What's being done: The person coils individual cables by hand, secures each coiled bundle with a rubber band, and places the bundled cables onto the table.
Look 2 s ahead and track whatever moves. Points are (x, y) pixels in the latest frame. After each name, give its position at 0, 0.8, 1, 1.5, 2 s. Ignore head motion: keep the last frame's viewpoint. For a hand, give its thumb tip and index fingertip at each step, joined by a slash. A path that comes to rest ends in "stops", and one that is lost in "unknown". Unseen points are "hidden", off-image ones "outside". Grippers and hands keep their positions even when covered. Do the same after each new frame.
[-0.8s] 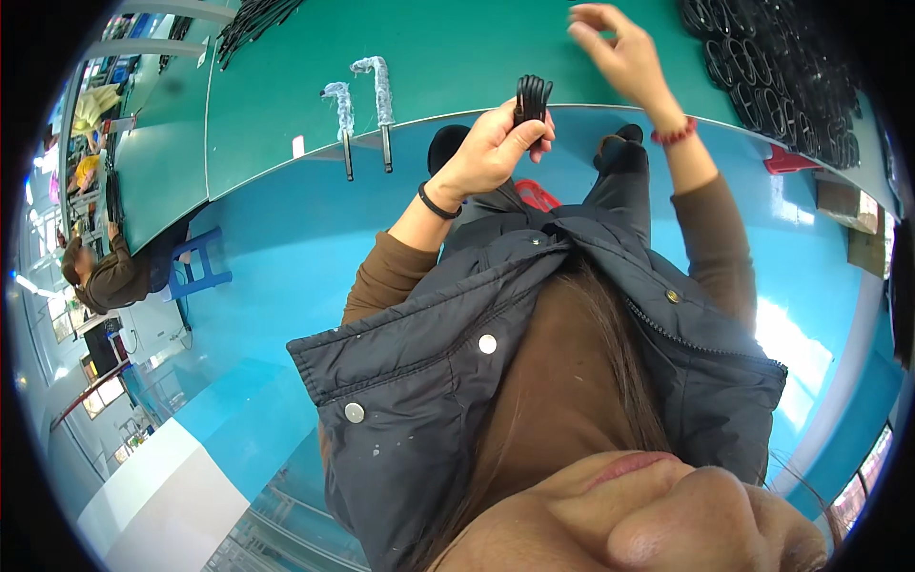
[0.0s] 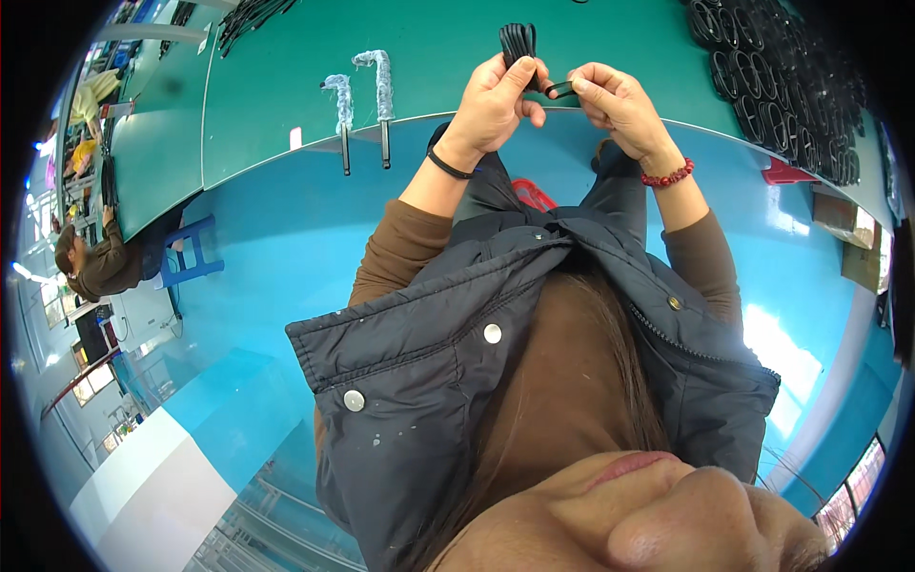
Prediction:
coiled black cable: (519, 51) (527, 87) (570, 109) (557, 96) (567, 103)
black rubber band: (560, 90) (596, 92) hidden hidden hidden
left hand: (528, 61)/(546, 73) (535, 96)/(545, 109) (566, 120)/(570, 132) (559, 108)/(570, 120) (544, 101)/(563, 102)
right hand: (576, 82)/(570, 89) (599, 105)/(575, 66) (586, 121)/(546, 71) (603, 74)/(588, 71) (562, 82)/(547, 76)

